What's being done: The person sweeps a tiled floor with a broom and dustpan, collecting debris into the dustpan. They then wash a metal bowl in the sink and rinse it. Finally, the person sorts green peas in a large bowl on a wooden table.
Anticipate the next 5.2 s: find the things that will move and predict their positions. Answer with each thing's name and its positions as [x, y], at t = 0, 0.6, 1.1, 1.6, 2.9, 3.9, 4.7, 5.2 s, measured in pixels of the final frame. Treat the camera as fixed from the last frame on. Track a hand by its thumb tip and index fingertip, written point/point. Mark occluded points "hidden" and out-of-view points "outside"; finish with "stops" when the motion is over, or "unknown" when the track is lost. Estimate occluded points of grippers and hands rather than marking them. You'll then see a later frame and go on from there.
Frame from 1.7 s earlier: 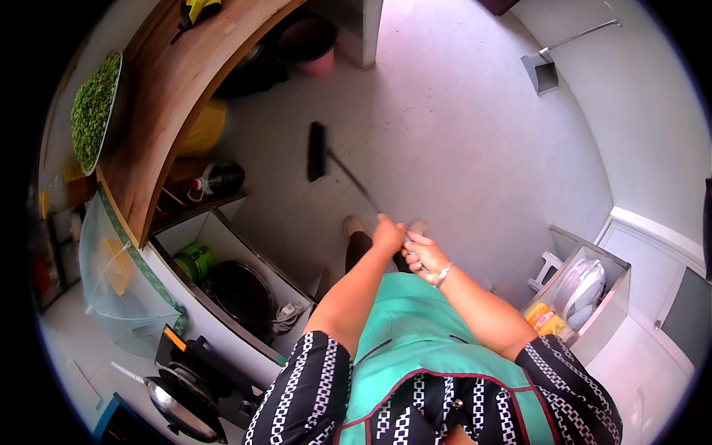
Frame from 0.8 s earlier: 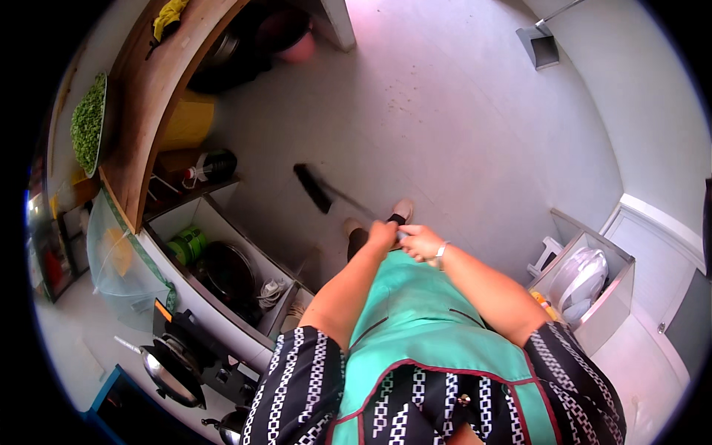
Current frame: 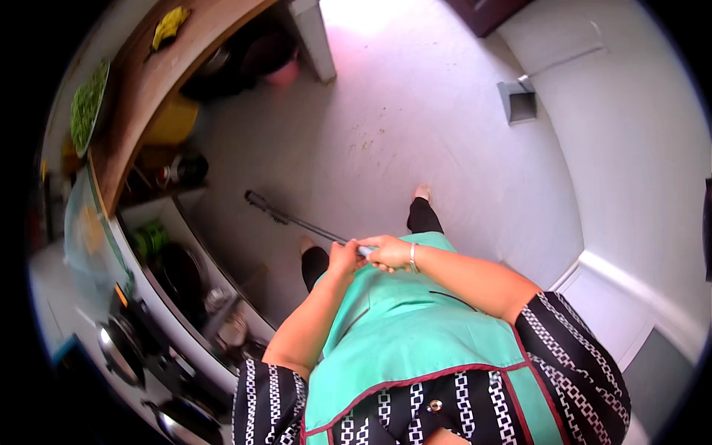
gray long-handled broom: [306, 226] [417, 185] [422, 314] [442, 185] [499, 59] outside outside outside
left hand: [355, 239]/[357, 244] [473, 193]/[462, 195] [450, 287]/[452, 287] [482, 162]/[479, 165] [515, 92]/[517, 94] outside outside outside
right hand: [369, 258]/[358, 245] [494, 212]/[481, 200] [468, 296]/[456, 293] [505, 167]/[492, 164] [526, 96]/[518, 88] outside outside outside

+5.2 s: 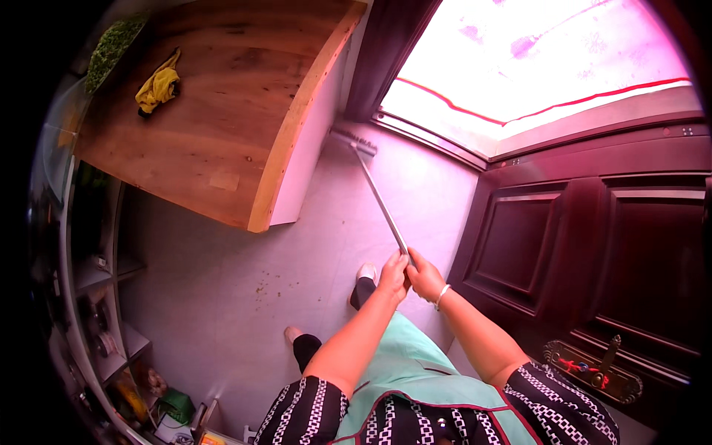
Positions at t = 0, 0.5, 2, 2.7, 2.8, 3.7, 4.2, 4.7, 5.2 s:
gray long-handled broom: [378, 198] [352, 255] [277, 343] [289, 368] [311, 365] [335, 420] outside outside outside
left hand: [406, 254]/[410, 247] [390, 304]/[396, 302] [308, 378]/[314, 379] [330, 402]/[336, 402] [346, 402]/[351, 402] [343, 412]/[343, 409] outside outside/[480, 444] [469, 444]/[474, 441]
right hand: [408, 265]/[408, 247] [390, 320]/[389, 301] [306, 393]/[310, 376] [332, 417]/[331, 400] [346, 419]/[346, 402] outside/[349, 430] outside outside outside

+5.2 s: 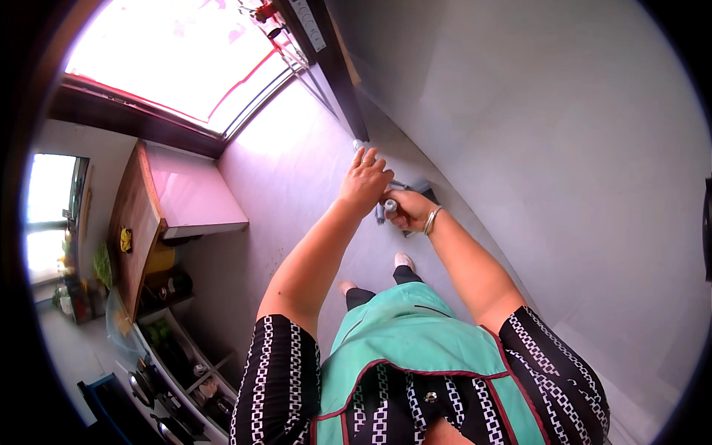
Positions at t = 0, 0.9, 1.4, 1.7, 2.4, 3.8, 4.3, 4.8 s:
gray long-handled broom: [385, 209] [350, 291] [377, 288] [397, 268] [386, 186] [376, 163] [377, 138] [332, 71]
gray long-handled dustpan: [418, 191] [326, 272] [334, 267] [339, 238] [318, 229] [316, 221] [302, 192] [313, 71]
left hand: [381, 183]/[387, 175] [294, 290]/[288, 284] [286, 307]/[281, 304] [296, 283]/[291, 279] [282, 270]/[279, 266] [278, 279]/[275, 275] [253, 241]/[250, 235] [244, 118]/[241, 118]
right hand: [383, 194]/[388, 201] [370, 314]/[368, 299] [397, 319]/[398, 302] [408, 295]/[410, 281] [389, 202]/[391, 202] [383, 196]/[389, 184] [390, 161]/[397, 152] [349, 85]/[349, 87]

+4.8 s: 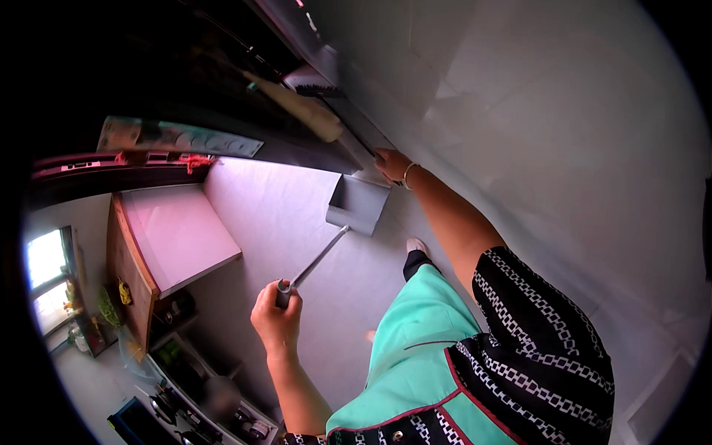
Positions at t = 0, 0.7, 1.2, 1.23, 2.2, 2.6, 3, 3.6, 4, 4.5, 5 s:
gray long-handled broom: [354, 135] [364, 152] [380, 217] [380, 226] [280, 349] [314, 334] [284, 355] [300, 368] [251, 367] [253, 335] [258, 358]
gray long-handled dustpan: [357, 205] [349, 176] [340, 296] [341, 306] [262, 396] [243, 396] [247, 393] [246, 400] [234, 398] [229, 386] [228, 378]
left hand: [291, 292]/[284, 288] [303, 243]/[297, 240] [296, 339]/[290, 337] [298, 345]/[292, 344] [252, 411]/[248, 408] [239, 412]/[236, 409] [230, 403]/[227, 400] [231, 408]/[228, 405] [229, 408]/[226, 406] [228, 398]/[225, 396] [229, 391]/[226, 388]
right hand: [376, 163]/[374, 160] [398, 184]/[395, 174] [405, 247]/[406, 240] [404, 258]/[404, 249] [303, 366]/[301, 355] [323, 353]/[328, 341] [295, 377]/[298, 366] [295, 373]/[296, 371] [251, 377]/[253, 370] [267, 354]/[270, 342] [279, 376]/[280, 366]

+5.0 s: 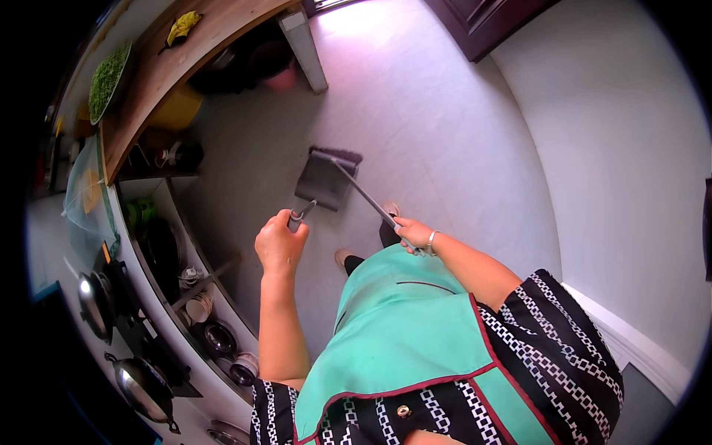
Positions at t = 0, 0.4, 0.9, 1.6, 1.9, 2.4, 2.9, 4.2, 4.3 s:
gray long-handled broom: [365, 195] [368, 178] [348, 180] [376, 183] [386, 166] [359, 136] [389, 177] [417, 223] [412, 223]
gray long-handled dustpan: [326, 181] [310, 203] [296, 217] [338, 230] [375, 266] [369, 262] [367, 253] [399, 298] [400, 299]
left hand: [297, 223]/[289, 217] [282, 245]/[275, 238] [283, 258]/[278, 248] [352, 289]/[343, 285] [385, 318]/[375, 314] [393, 303]/[383, 299] [390, 291]/[380, 287] [423, 320]/[412, 318] [423, 322]/[413, 320]
right hand: [398, 231]/[394, 220] [397, 215]/[394, 204] [394, 210]/[390, 198] [427, 183]/[416, 178] [437, 171]/[428, 165] [410, 128]/[399, 127] [441, 146]/[433, 145] [464, 197]/[457, 193] [465, 195]/[457, 190]

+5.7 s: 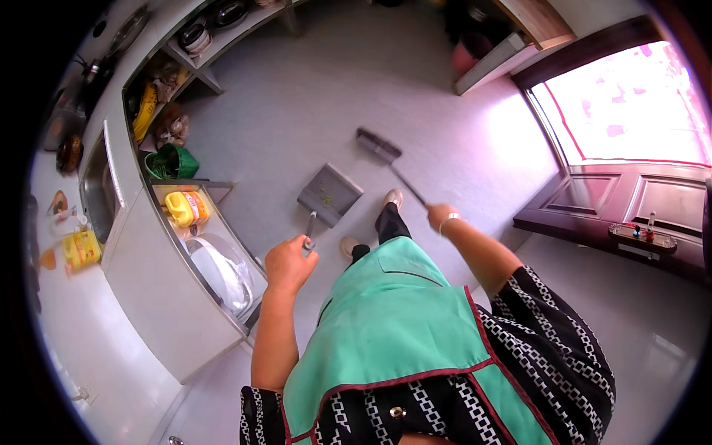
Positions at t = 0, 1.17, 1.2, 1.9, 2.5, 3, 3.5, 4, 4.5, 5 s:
gray long-handled broom: [407, 185] [362, 175] [361, 172] [412, 57] outside outside outside outside outside [452, 2]
gray long-handled dustpan: [329, 195] [325, 195] [325, 193] [349, 54] outside outside outside outside outside outside
left hand: [309, 253]/[305, 243] [320, 242]/[327, 246] [321, 241]/[328, 246] [317, 96]/[327, 100] [336, 5]/[339, 5] outside outside outside [343, 1]/[345, 1] outside
right hand: [431, 214]/[429, 205] [414, 219]/[411, 215] [413, 216]/[410, 213] [454, 120]/[454, 110] [416, 18]/[416, 15] outside outside outside [426, 9]/[422, 12] [466, 26]/[465, 28]

